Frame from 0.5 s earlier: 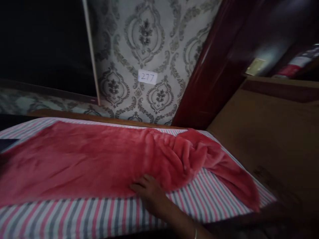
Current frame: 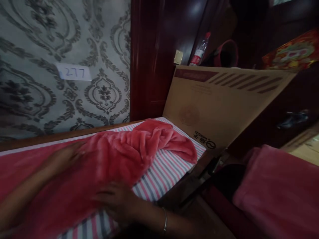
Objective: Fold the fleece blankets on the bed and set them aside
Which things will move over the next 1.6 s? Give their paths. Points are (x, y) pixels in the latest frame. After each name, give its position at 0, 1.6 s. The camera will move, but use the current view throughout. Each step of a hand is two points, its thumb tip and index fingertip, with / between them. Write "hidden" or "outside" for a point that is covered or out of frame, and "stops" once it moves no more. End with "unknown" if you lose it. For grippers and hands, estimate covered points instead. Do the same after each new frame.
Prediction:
long coral-red fleece blanket: (100, 166) (121, 156)
right hand: (100, 206)/(91, 199) (165, 122)/(165, 122)

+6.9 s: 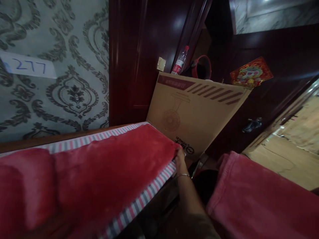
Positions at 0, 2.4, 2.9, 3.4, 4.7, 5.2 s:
long coral-red fleece blanket: hidden (96, 185) (92, 187) (91, 188) (68, 207) (63, 205)

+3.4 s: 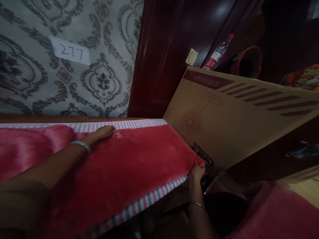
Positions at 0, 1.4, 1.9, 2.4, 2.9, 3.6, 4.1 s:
long coral-red fleece blanket: (102, 169) (82, 180) (79, 177) (74, 178) (75, 178) (80, 180) (66, 180)
right hand: (194, 161)/(198, 160) (134, 155)/(133, 148) (94, 139)/(96, 136) (91, 143)/(92, 145) (97, 139)/(98, 141) (94, 139)/(97, 131) (125, 154)/(125, 146)

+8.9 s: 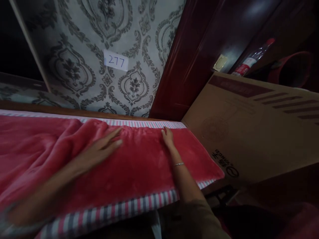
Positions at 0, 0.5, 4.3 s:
long coral-red fleece blanket: (110, 169) (111, 163) (132, 163)
right hand: (163, 130)/(163, 126) (163, 136)/(162, 133) (218, 164)/(220, 162)

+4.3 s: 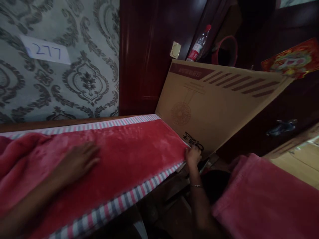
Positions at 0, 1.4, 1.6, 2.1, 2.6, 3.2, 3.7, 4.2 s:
long coral-red fleece blanket: (97, 173) (118, 157) (120, 157) (113, 159) (114, 156) (106, 153) (104, 154) (100, 158)
left hand: (102, 162)/(104, 152) (105, 144)/(103, 135) (105, 143)/(98, 135) (106, 141)/(99, 133) (107, 139)/(100, 132) (134, 167)/(137, 154) (136, 185)/(146, 176) (125, 153)/(126, 145)
right hand: (187, 147)/(189, 145) (157, 125)/(159, 122) (157, 126)/(159, 123) (154, 127)/(156, 123) (174, 140)/(176, 135) (149, 148)/(153, 140) (168, 148)/(172, 142) (144, 138)/(144, 132)

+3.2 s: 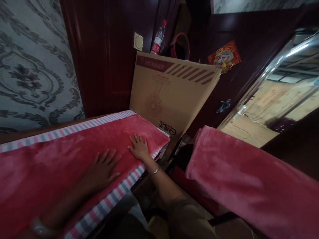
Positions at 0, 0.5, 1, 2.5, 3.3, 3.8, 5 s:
long coral-red fleece blanket: (77, 163) (76, 164) (70, 171) (94, 159) (91, 161) (93, 154) (103, 156)
left hand: (116, 167)/(117, 154) (121, 183)/(130, 171) (103, 156)/(102, 148) (77, 160)/(74, 150) (75, 151)/(74, 154) (71, 156)/(72, 160) unknown
right hand: (128, 145)/(131, 136) (147, 141)/(150, 134) (122, 136)/(121, 131) (136, 123)/(137, 119) (151, 128)/(153, 125) (142, 120)/(145, 117) (140, 120)/(140, 120)

